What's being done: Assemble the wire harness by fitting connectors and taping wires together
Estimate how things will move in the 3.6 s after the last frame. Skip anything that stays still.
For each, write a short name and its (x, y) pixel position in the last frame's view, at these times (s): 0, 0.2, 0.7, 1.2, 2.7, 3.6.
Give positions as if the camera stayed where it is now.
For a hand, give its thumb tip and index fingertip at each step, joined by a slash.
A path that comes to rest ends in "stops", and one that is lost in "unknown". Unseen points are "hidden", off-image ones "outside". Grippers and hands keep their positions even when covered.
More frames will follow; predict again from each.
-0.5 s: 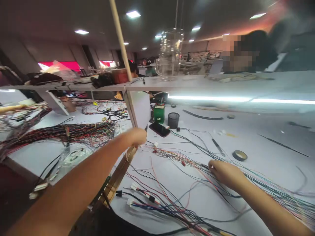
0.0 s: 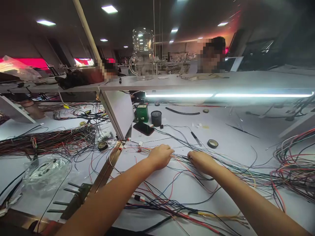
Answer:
thin white wires: (180, 155) (184, 155) (182, 155) (173, 156) (282, 139) (233, 165)
left hand: (172, 157)/(175, 155) (180, 158)/(181, 152) (176, 155)/(179, 151) (160, 158)/(164, 149) (142, 150)/(148, 146) (228, 182)/(223, 169)
right hand: (193, 159)/(190, 160) (194, 157)/(188, 155) (190, 159)/(186, 155) (180, 157)/(179, 159) (288, 143)/(283, 147) (227, 147)/(215, 147)

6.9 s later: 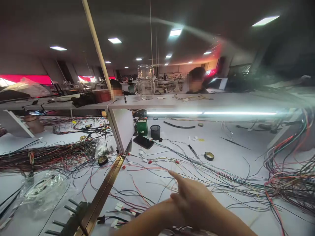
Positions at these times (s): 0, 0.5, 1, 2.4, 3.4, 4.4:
thin white wires: hidden (201, 185) (160, 177) (137, 197) (147, 178) (165, 175)
right hand: (177, 195)/(168, 173) (215, 201)/(207, 196) (207, 199)/(200, 191) (163, 187)/(161, 188) (188, 178)/(183, 173) (186, 179)/(181, 177)

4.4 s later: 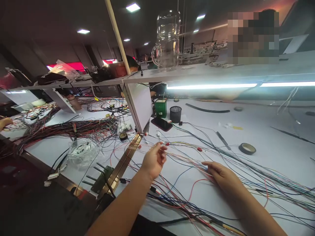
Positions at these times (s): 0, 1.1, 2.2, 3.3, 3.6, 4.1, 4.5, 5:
wire bundle with white connector: (154, 198) (154, 198) (140, 192) (138, 194) (141, 195) (142, 194) (145, 192) (143, 197)
thin white wires: (182, 159) (166, 196) (168, 171) (154, 192) (155, 193) (150, 202) (151, 198) (154, 197)
left hand: (162, 145)/(162, 145) (139, 184)/(146, 193) (131, 196)/(136, 190) (131, 190)/(134, 184) (133, 190)/(135, 191) (136, 194)/(138, 189) (137, 192)/(140, 189) (135, 196)/(139, 191)
right hand: (208, 168)/(202, 165) (195, 161)/(192, 154) (165, 176)/(166, 176) (139, 193)/(141, 196) (142, 195)/(144, 198) (145, 197)/(143, 199) (145, 195)/(145, 200) (151, 186)/(145, 179)

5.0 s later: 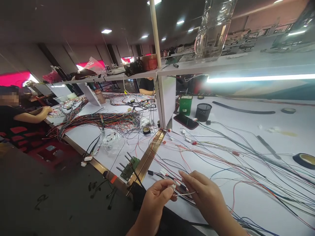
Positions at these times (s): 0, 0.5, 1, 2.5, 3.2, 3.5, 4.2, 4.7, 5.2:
black electrical tape roll: (305, 161) (305, 161) (305, 161) (305, 161) (305, 161) (305, 161) (305, 161) (305, 161) (296, 147)
wire bundle with white connector: (177, 191) (179, 193) (177, 186) (177, 190) (175, 174) (176, 171) (180, 165) (179, 163) (179, 160)
left hand: (171, 188)/(174, 184) (174, 189)/(177, 191) (172, 182)/(172, 180) (174, 187)/(173, 183) (166, 167)/(165, 161) (168, 163)/(167, 157) (173, 165)/(171, 154) (181, 162)/(176, 159) (180, 160)/(177, 158)
right hand: (187, 181)/(179, 173) (186, 181)/(179, 171) (183, 185)/(182, 190) (182, 190)/(182, 194) (196, 184)/(192, 184) (196, 187)/(190, 172) (187, 170)/(188, 174) (247, 156)/(242, 149) (302, 152)/(303, 146)

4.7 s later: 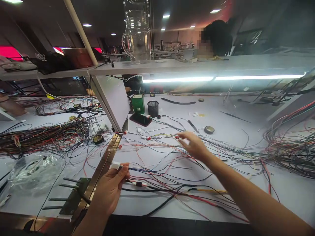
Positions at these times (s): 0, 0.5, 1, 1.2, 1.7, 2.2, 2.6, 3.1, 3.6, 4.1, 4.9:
black electrical tape roll: (209, 130) (203, 125) (165, 157) (152, 169) (145, 180) (140, 174) (137, 175) (134, 171) (134, 174) (133, 179) (139, 180)
wire bundle with white connector: (127, 168) (127, 166) (129, 176) (129, 181) (130, 188) (128, 177) (128, 177) (128, 178) (124, 178) (121, 172) (124, 168)
left hand: (128, 167)/(126, 165) (128, 166)/(127, 163) (128, 176)/(131, 173) (129, 180)/(132, 177) (139, 193)/(137, 191) (134, 185)/(130, 167) (135, 191)/(135, 173) (132, 181)/(132, 175) (128, 181)/(130, 174) (122, 170)/(125, 168) (122, 168)/(126, 162)
right hand: (180, 140)/(177, 135) (204, 128)/(205, 124) (170, 166)/(172, 164) (159, 179)/(154, 177) (155, 187)/(151, 191) (145, 181)/(143, 181) (140, 183)/(138, 185) (137, 181)/(133, 176) (131, 174)/(128, 161) (138, 178)/(127, 172) (143, 175)/(136, 172)

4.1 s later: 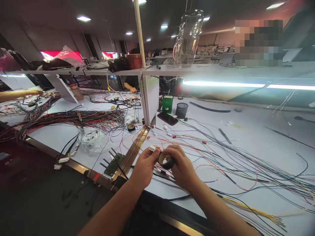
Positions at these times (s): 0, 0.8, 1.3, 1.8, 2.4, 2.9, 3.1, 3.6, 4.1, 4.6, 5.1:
black electrical tape roll: (167, 160) (172, 162) (174, 164) (176, 155) (173, 167) (177, 163) (177, 169) (182, 162) (183, 164) (180, 168) (180, 168)
wire bundle with white connector: (157, 151) (161, 149) (165, 146) (160, 148) (164, 143) (166, 146) (167, 143) (163, 153) (162, 160) (160, 162) (159, 163)
left hand: (160, 150)/(161, 150) (161, 148)/(162, 145) (165, 145)/(165, 142) (166, 147)/(171, 149) (170, 146)/(171, 144) (171, 150)/(175, 148) (171, 144)/(174, 144) (160, 148)/(163, 148) (168, 165)/(167, 171) (176, 183)/(174, 167) (176, 183)/(175, 167)
right hand: (171, 161)/(163, 153) (175, 160)/(170, 155) (181, 167)/(173, 155) (177, 156)/(175, 150) (180, 167)/(169, 159) (186, 162)/(181, 154) (184, 172)/(175, 162) (183, 163)/(180, 161) (184, 167)/(179, 163) (183, 170)/(177, 164) (182, 169)/(176, 165)

